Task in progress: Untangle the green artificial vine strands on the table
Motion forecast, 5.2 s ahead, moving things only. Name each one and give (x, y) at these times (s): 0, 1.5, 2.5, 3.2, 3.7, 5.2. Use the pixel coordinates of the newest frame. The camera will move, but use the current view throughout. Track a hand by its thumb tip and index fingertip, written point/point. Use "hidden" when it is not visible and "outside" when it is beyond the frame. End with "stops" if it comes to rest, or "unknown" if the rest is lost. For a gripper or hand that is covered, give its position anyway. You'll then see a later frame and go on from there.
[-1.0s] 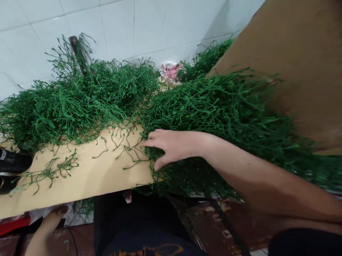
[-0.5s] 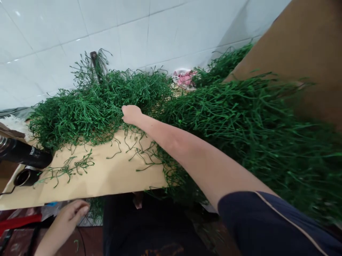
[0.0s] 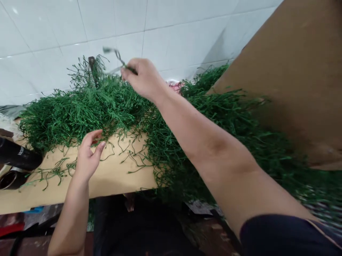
tangled bunch of green vine strands: (116, 65) (119, 129) (120, 132) (151, 106) (126, 127) (124, 110)
left hand: (105, 142)/(103, 131) (127, 140)/(128, 145) (125, 137)/(124, 145) (139, 152)/(140, 161) (132, 130)/(121, 119) (153, 157)/(155, 148)
right hand: (120, 71)/(128, 83) (120, 128)/(128, 136) (119, 131)/(131, 139) (150, 97)/(149, 107) (128, 125)/(136, 129) (137, 109)/(138, 112)

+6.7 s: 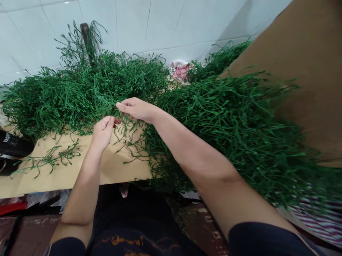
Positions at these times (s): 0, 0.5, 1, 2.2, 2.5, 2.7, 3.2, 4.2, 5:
tangled bunch of green vine strands: (112, 110) (122, 113) (120, 115) (122, 104) (119, 106) (121, 106) (125, 90) (112, 109) (116, 113)
single green vine strand: hidden hidden hidden hidden hidden (132, 131) (173, 148) hidden hidden
left hand: (113, 118)/(117, 126) (80, 112)/(85, 118) (124, 116)/(125, 125) (121, 113)/(122, 121) (127, 114)/(130, 118) (131, 117)/(130, 125) (165, 155)/(163, 161) (130, 122)/(129, 130) (118, 125)/(121, 135)
right hand: (115, 109)/(124, 114) (128, 112)/(137, 121) (124, 112)/(131, 120) (131, 96)/(138, 103) (128, 100)/(132, 105) (128, 103)/(132, 106) (137, 90)/(140, 92) (117, 110)/(123, 115) (115, 97)/(120, 106)

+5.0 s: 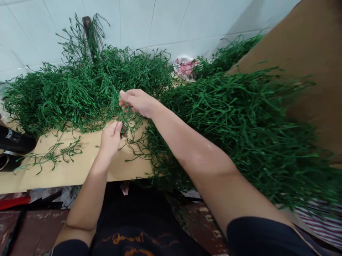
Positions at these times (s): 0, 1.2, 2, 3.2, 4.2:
tangled bunch of green vine strands: (119, 110) (127, 95) (121, 109) (121, 99) (117, 106)
single green vine strand: (125, 132) (158, 147) hidden hidden hidden
left hand: (121, 123)/(123, 133) (156, 159)/(152, 164) (122, 116)/(123, 128) (149, 136)/(146, 130) (118, 114)/(121, 121)
right hand: (117, 94)/(122, 103) (140, 89)/(140, 95) (126, 98)/(130, 100) (127, 90)/(128, 100) (114, 93)/(120, 105)

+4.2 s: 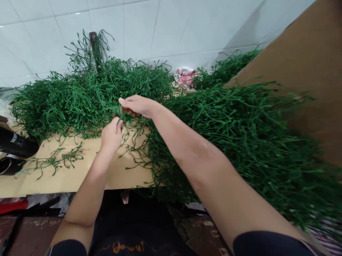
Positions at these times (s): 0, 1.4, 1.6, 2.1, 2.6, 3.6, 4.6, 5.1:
tangled bunch of green vine strands: (119, 114) (124, 104) (128, 112) (120, 112) (123, 114) (119, 112) (120, 111) (114, 120)
left hand: (120, 122)/(122, 128) (124, 108)/(120, 104) (127, 112)/(129, 114) (126, 121)/(125, 116) (127, 127)/(128, 131) (122, 126)/(125, 133) (117, 132)/(120, 136) (115, 132)/(117, 136)
right hand: (116, 101)/(122, 112) (136, 102)/(137, 111) (130, 111)/(138, 121) (122, 104)/(139, 111) (129, 105)/(134, 115) (122, 100)/(123, 107) (126, 96)/(130, 108) (119, 118)/(125, 122)

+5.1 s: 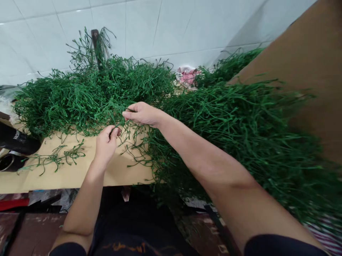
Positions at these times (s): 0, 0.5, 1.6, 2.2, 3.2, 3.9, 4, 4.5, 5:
tangled bunch of green vine strands: (116, 117) (116, 119) (119, 114) (124, 101) (113, 119) (117, 114) (117, 114) (120, 115) (144, 92)
single green vine strand: hidden hidden hidden hidden hidden hidden hidden (117, 126) (125, 139)
left hand: (117, 129)/(119, 133) (113, 128)/(117, 133) (114, 132)/(115, 139) (110, 139)/(112, 148) (113, 134)/(115, 142) (114, 124)/(119, 129) (118, 122)/(123, 126) (110, 121)/(115, 125) (113, 136)/(119, 143)
right hand: (121, 115)/(127, 119) (121, 122)/(126, 122) (126, 106)/(128, 110) (132, 98)/(138, 101) (115, 118)/(121, 122) (122, 116)/(131, 117) (120, 116)/(130, 117) (128, 112)/(128, 115) (149, 89)/(148, 94)

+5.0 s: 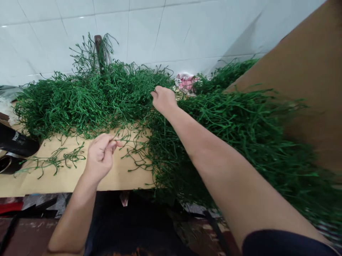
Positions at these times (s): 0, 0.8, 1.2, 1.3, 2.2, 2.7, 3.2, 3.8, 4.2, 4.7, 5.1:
tangled bunch of green vine strands: (144, 96) (126, 110) (141, 97) (147, 97) (130, 112) (127, 116) (148, 91) (132, 108) (169, 81) (136, 106) (152, 83)
single green vine strand: hidden hidden hidden hidden hidden (121, 123) (164, 157) hidden hidden hidden hidden
single green vine strand: hidden hidden hidden hidden hidden hidden hidden (125, 114) (160, 164) hidden hidden
left hand: (116, 139)/(121, 146) (129, 115)/(129, 122) (132, 134)/(128, 148) (152, 151)/(145, 165) (123, 108)/(126, 115) (120, 114)/(120, 125) (169, 171)/(156, 168) (130, 101)/(129, 113) (134, 137)/(128, 152) (136, 110)/(125, 98) (130, 124)/(129, 138)
right hand: (150, 93)/(149, 98) (130, 111)/(137, 114) (150, 97)/(148, 98) (154, 91)/(155, 96) (141, 118)/(142, 117) (133, 113)/(133, 115) (154, 87)/(156, 86) (138, 98)/(142, 106) (172, 73)/(168, 82) (143, 95)/(144, 105) (159, 78)/(156, 89)

